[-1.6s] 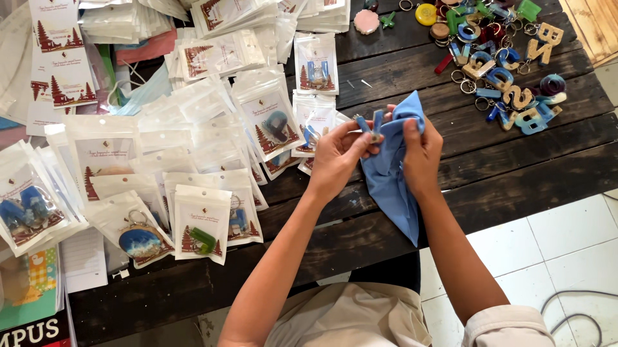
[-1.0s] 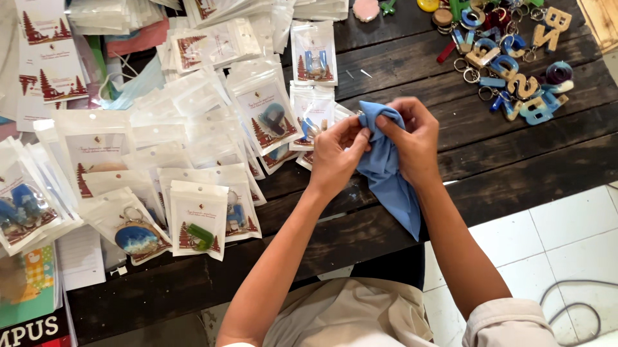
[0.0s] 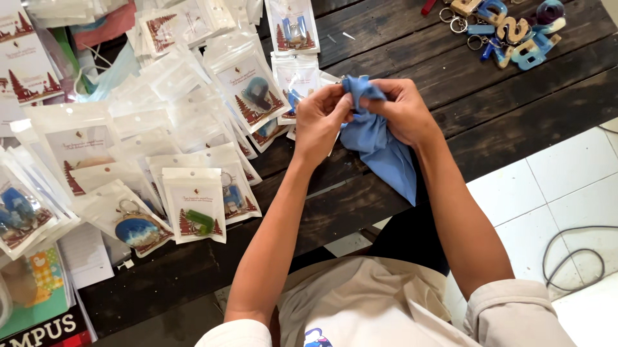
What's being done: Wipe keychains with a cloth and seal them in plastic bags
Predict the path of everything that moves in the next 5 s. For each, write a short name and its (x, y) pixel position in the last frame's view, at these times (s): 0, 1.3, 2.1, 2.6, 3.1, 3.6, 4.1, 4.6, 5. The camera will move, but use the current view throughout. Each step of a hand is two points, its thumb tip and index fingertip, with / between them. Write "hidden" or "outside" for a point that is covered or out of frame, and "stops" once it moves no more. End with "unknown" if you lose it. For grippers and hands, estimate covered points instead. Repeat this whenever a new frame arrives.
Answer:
blue resin letter keychain: (350, 99) (345, 86) (349, 89) (361, 93) (360, 92) (358, 95) (360, 97) (355, 96) (354, 93)
left hand: (352, 95)/(355, 90) (343, 87)/(348, 76) (348, 91)/(348, 74) (350, 96)/(358, 84) (345, 91)/(353, 78) (343, 91)/(352, 80) (348, 93)/(355, 84) (341, 88)/(348, 78) (340, 87)/(347, 76)
right hand: (355, 102)/(357, 93) (345, 108)/(347, 81) (365, 94)/(368, 91) (355, 91)/(365, 79) (351, 106)/(356, 88) (351, 109)/(354, 92) (358, 101)/(365, 95) (351, 114)/(352, 92) (358, 101)/(355, 91)

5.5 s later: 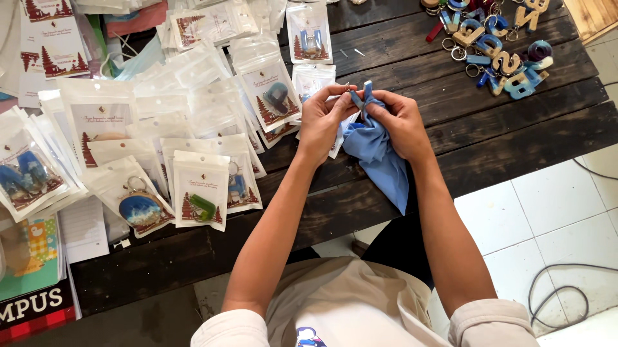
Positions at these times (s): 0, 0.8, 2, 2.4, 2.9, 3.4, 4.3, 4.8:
right hand: (364, 105)/(361, 96) (366, 104)/(360, 97) (373, 93)/(373, 105) (360, 113)/(365, 102) stops

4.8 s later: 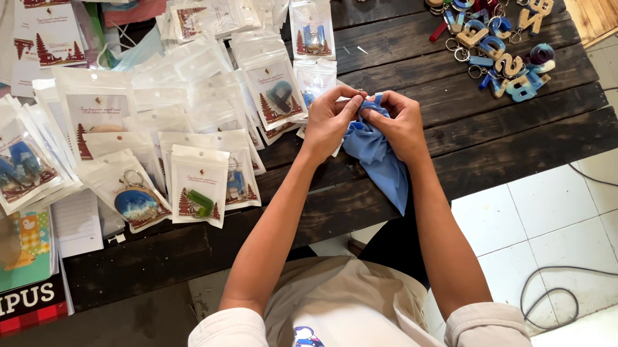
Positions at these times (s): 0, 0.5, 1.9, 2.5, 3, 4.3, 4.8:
blue resin letter keychain: (370, 105) (367, 103) (360, 113) (360, 119) stops
right hand: (363, 111)/(367, 102) (369, 100)/(366, 95) (364, 112)/(368, 97) (362, 118)/(363, 108) (359, 122)/(362, 114) stops

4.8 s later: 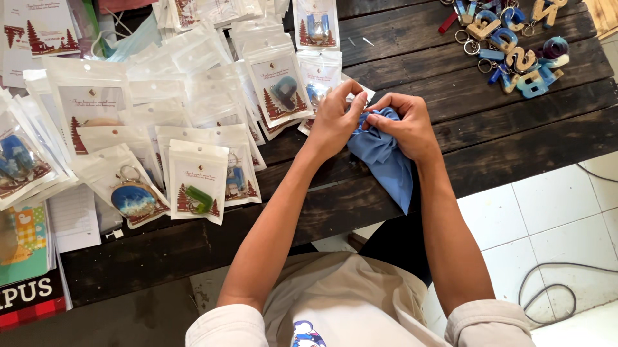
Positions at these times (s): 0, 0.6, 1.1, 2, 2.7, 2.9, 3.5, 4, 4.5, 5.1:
blue cleaning cloth: (381, 156) (383, 148) (378, 136) (373, 140) (368, 139) (373, 136) (477, 44) (493, 46) stops
blue resin letter keychain: (364, 118) (364, 92) (366, 85) (357, 88) (356, 80) (356, 82) (378, 88) (383, 103) (376, 99) (381, 97)
white zip pouch with printed card: (212, 7) (212, 7) (212, 7) (212, 7) (212, 7) (212, 7) (212, 7) (212, 7) (212, 7) outside
left hand: (363, 93)/(368, 97) (356, 85)/(361, 73) (362, 85)/(364, 77) (354, 82)/(357, 80) (351, 78)/(352, 77) (350, 81)/(351, 80) (376, 88)/(380, 87) (383, 102)/(374, 96) (358, 83)/(356, 75) (250, 22)/outside
right hand: (362, 119)/(364, 111) (385, 92)/(383, 82) (388, 72)/(388, 73) (358, 90)/(372, 97) (354, 87)/(368, 99) (372, 71)/(382, 87) (528, 44)/(529, 34) (387, 94)/(368, 90) (377, 94)/(374, 93) (382, 93)/(378, 92)

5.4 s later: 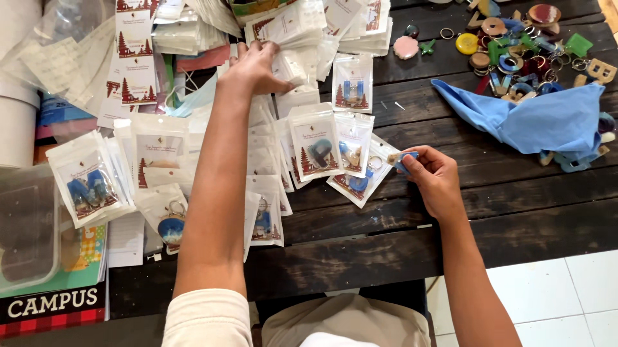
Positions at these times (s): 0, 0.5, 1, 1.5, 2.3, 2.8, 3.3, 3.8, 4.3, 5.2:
blue resin letter keychain: (405, 160) (407, 158) (406, 156) (415, 157) (397, 171) (394, 177) (383, 181) (378, 181) (372, 180) (373, 184)
white zip pouch with printed card: (282, 66) (286, 39) (373, 142) (375, 172) (379, 178) (381, 179) (380, 181) (382, 177) stops
left hand: (293, 89)/(278, 50) (307, 47)/(289, 21) (389, 168)/(375, 117) (386, 189)/(372, 151) (391, 187)/(379, 150) (393, 189)/(380, 152) (391, 190)/(380, 154) (393, 191)/(379, 153) stops
right hand: (405, 158)/(402, 155) (406, 155)/(403, 152) (409, 150)/(406, 147) (424, 147)/(415, 145) (399, 177)/(399, 160) (397, 182)/(394, 164) (391, 182)/(388, 169) (391, 178)/(383, 179) (390, 177)/(376, 170) (392, 167)/(391, 182)

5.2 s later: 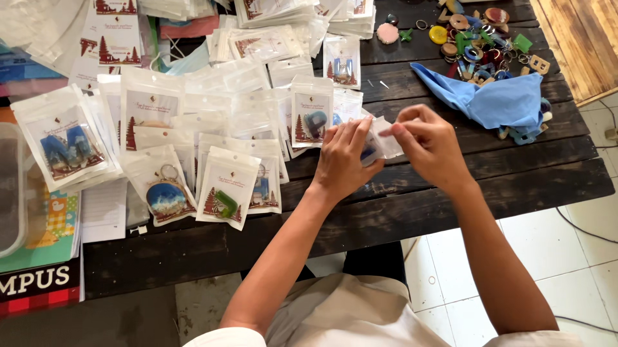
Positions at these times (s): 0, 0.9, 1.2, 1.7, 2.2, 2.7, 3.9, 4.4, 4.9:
blue resin letter keychain: (368, 150) (369, 157) (372, 157) (380, 147) (372, 154) (366, 160) (369, 163) (364, 158) (377, 152)
white zip pouch with printed card: (378, 143) (379, 143) (381, 143) (387, 140) (382, 148) (381, 155) (383, 159) (379, 148) (384, 135)
left hand: (381, 157)/(372, 117) (384, 162)/(379, 120) (385, 161)/(379, 118) (356, 125)/(356, 108) (349, 129)/(361, 132) (349, 132)/(362, 135) (365, 138)/(367, 137) (365, 136)/(357, 131) (381, 140)/(365, 138)
right hand: (392, 128)/(389, 144) (379, 155)/(381, 168) (378, 160)/(377, 166) (406, 143)/(399, 150) (398, 145)/(381, 156) (393, 155)/(377, 162) (379, 163)/(366, 160) (389, 161)/(377, 150) (392, 126)/(392, 135)

